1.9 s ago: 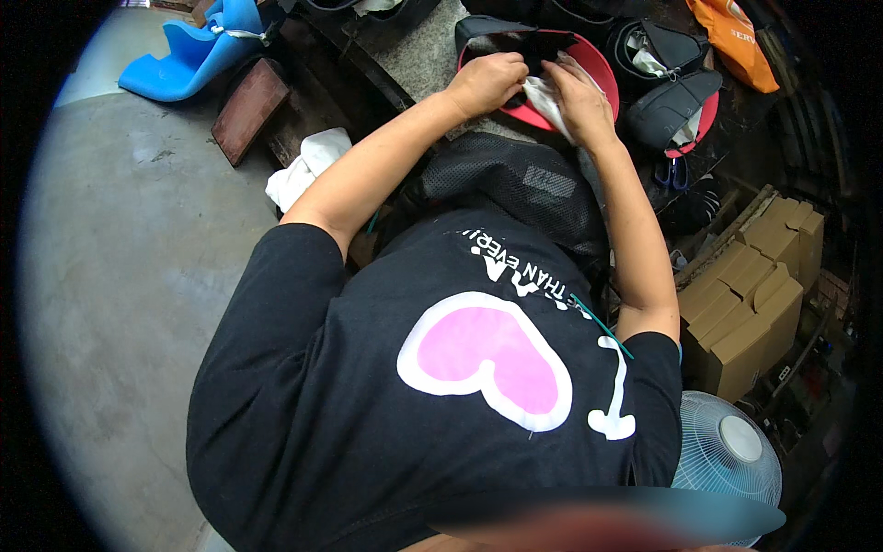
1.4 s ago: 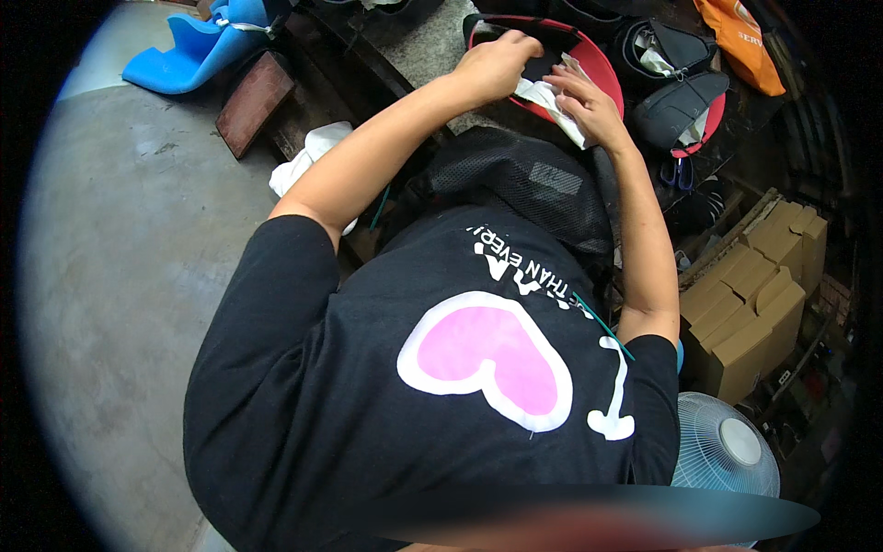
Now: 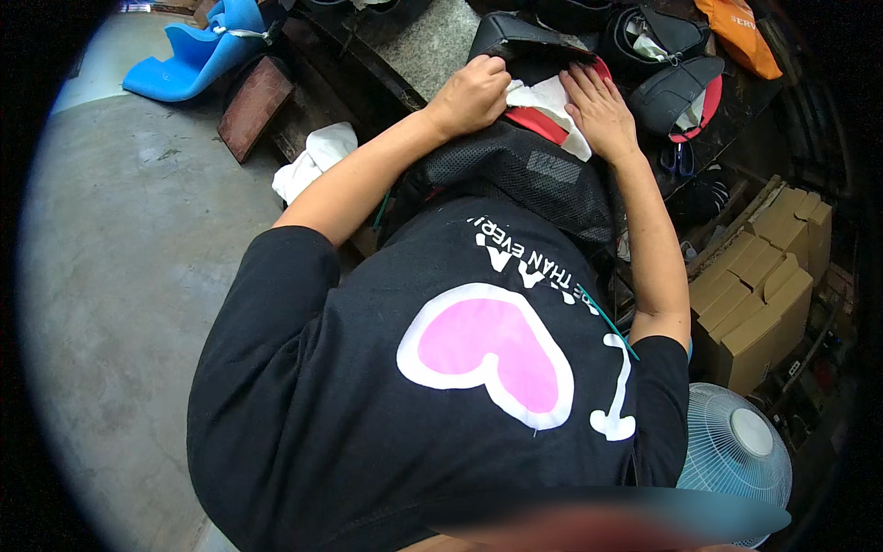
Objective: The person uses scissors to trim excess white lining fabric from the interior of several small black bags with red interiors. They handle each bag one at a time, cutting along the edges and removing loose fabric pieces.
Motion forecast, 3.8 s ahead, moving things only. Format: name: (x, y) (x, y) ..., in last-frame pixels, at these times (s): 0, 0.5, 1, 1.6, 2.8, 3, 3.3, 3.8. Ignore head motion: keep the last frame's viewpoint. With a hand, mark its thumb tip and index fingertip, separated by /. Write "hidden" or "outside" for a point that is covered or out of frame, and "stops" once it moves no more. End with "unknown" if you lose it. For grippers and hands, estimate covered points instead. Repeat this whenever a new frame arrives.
black bag with red interior and white lining: (541, 83) (528, 72) (528, 71) (525, 73) (534, 72) (534, 71) stops
blue-handled scissors: (677, 155) (677, 155) (677, 155) (677, 155) (673, 155) (665, 159) (664, 215) (587, 111)
left hand: (505, 89)/(503, 84) (478, 57)/(487, 47) (532, 70)/(535, 56) (532, 88)/(555, 41) (538, 56)/(549, 55) (545, 60)/(550, 54) (552, 59)/(551, 54) (551, 49)/(550, 41)
right hand: (569, 103)/(564, 71) (564, 107)/(563, 78) (558, 73)/(570, 65) (553, 56)/(575, 67) (684, 144)/(691, 148) (662, 169)/(673, 170) (667, 252)/(661, 237) (599, 140)/(622, 130)

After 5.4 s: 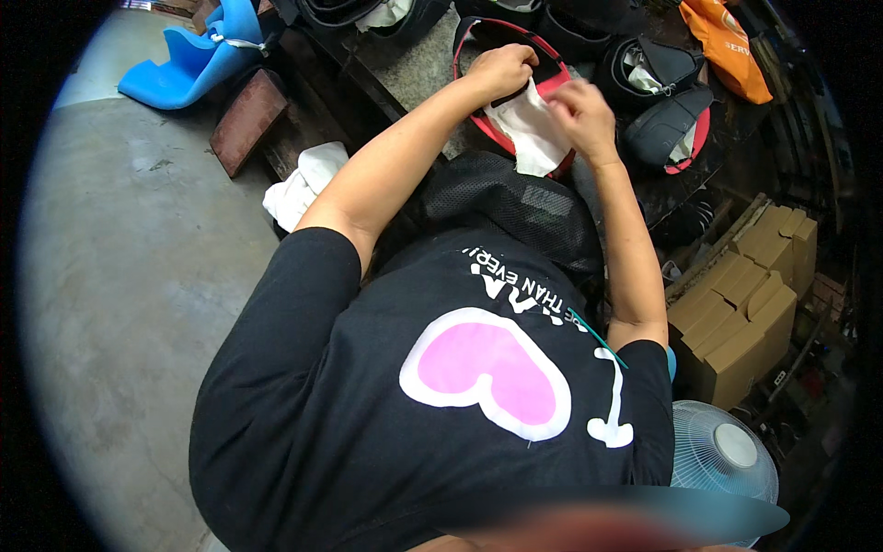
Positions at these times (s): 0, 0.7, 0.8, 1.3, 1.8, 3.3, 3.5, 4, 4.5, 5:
left hand: (527, 68)/(532, 60) (548, 76)/(538, 69) (546, 76)/(539, 68) (540, 79)/(533, 71) (530, 71)/(523, 66) (545, 77)/(538, 68) (544, 70)/(540, 61) (545, 74)/(538, 63) (546, 90)/(540, 66) (552, 85)/(541, 67)
right hand: (550, 102)/(549, 96) (554, 75)/(549, 79) (552, 77)/(548, 79) (544, 78)/(548, 77) (549, 84)/(547, 78) (551, 81)/(553, 73) (560, 76)/(574, 71) (564, 86)/(570, 82) (565, 81)/(574, 87) (566, 84)/(577, 87)

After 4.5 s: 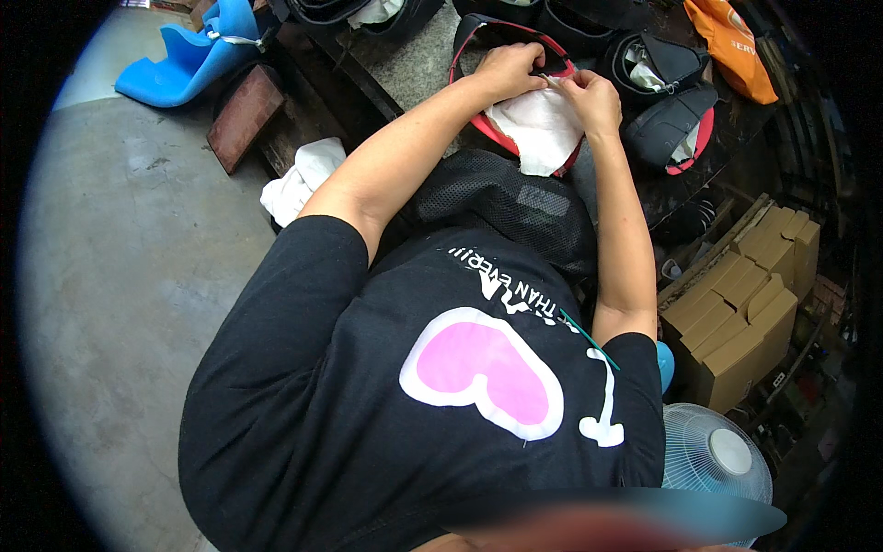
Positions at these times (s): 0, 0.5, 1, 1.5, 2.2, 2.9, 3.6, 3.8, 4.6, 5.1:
left hand: (545, 85)/(538, 61) (551, 81)/(540, 62) (549, 72)/(549, 61) (557, 80)/(550, 64) (555, 70)/(549, 61) (555, 81)/(544, 63) (566, 82)/(544, 64) (556, 76)/(546, 65) (545, 68)/(543, 64) (548, 71)/(541, 65)
right hand: (564, 77)/(574, 83) (566, 80)/(577, 83) (564, 81)/(575, 81) (567, 82)/(578, 83) (569, 82)/(579, 84) (569, 74)/(582, 80) (590, 113)/(593, 95) (561, 108)/(556, 83) stops

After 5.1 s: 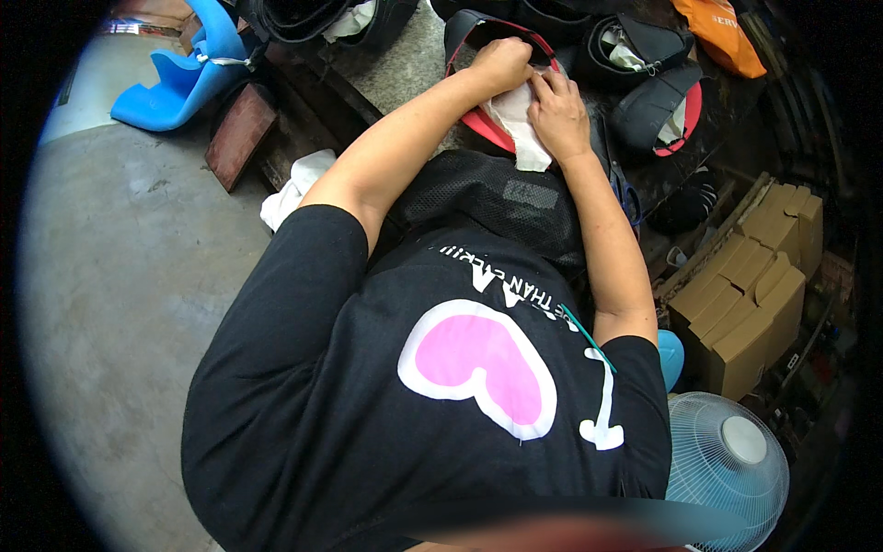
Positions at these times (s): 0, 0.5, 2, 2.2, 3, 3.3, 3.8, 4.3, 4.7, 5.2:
blue-handled scissors: (624, 190) (624, 190) (510, 88) (568, 130) (536, 108) (540, 108) (610, 168) hidden hidden hidden
right hand: (538, 99)/(533, 73) (596, 144)/(597, 133) (531, 109)/(545, 94) (569, 144)/(595, 153) (562, 129)/(588, 127) (569, 128)/(588, 125) (606, 185)/(635, 193) (535, 113)/(554, 94) (547, 73)/(558, 73) (555, 62)/(570, 69)

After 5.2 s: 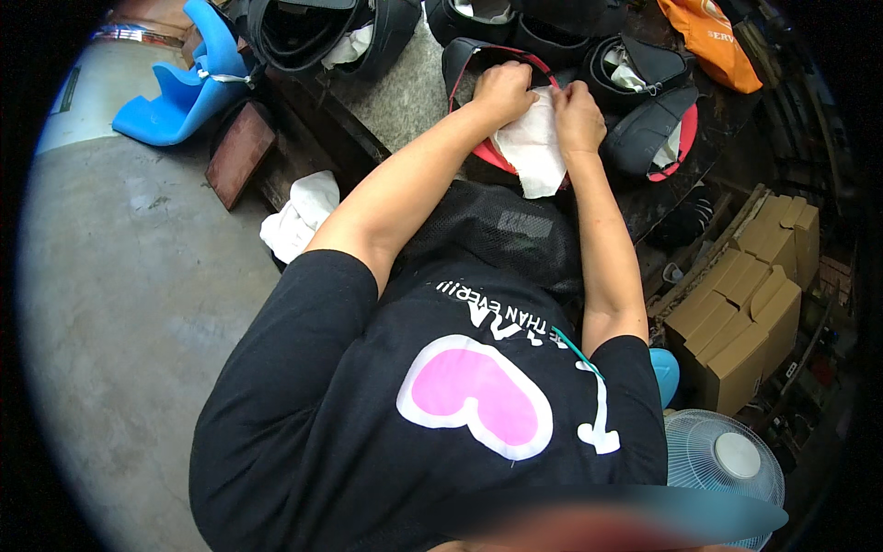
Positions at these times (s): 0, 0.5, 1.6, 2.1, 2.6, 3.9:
left hand: (537, 96)/(523, 84) (539, 89)/(523, 80) (522, 112)/(532, 99) (521, 110)/(525, 88) (513, 104)/(523, 91) (527, 88)/(521, 72)
right hand: (551, 87)/(566, 93) (565, 108)/(565, 88) (552, 100)/(546, 83) (553, 110)/(541, 95) (549, 114)/(538, 95) (591, 158)/(593, 142)

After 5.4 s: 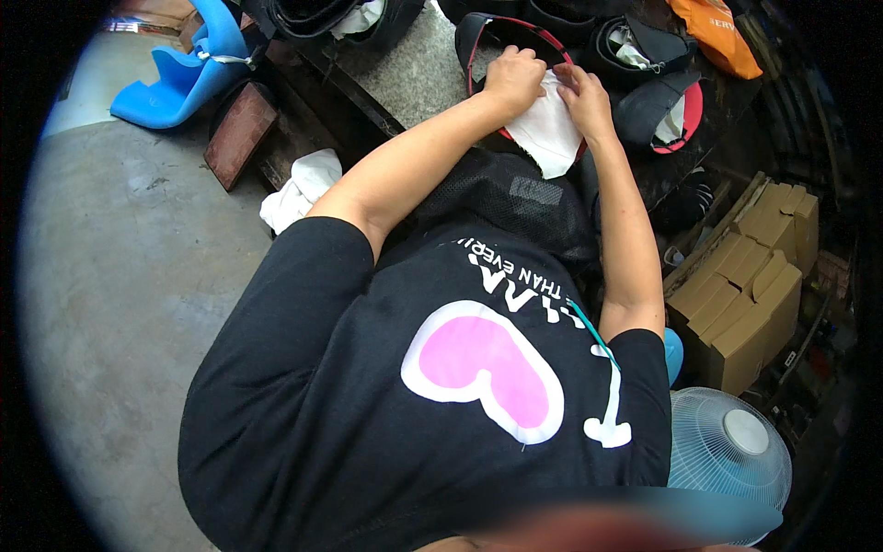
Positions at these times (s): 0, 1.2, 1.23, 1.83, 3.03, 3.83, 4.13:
blue-handled scissors: (588, 177) (588, 177) (588, 177) (608, 184) (629, 178) (587, 112) (587, 136)
left hand: (540, 87)/(538, 73) (551, 45)/(546, 44) (547, 42)/(544, 41) (535, 72)/(550, 51) (538, 60)/(536, 56) (543, 58)/(540, 56) (547, 49)/(540, 49)
right hand: (560, 87)/(559, 67) (558, 87)/(557, 66) (558, 88)/(558, 66) (612, 225)/(628, 208) (629, 214)/(630, 200) (594, 141)/(618, 137) (595, 162)/(616, 152)

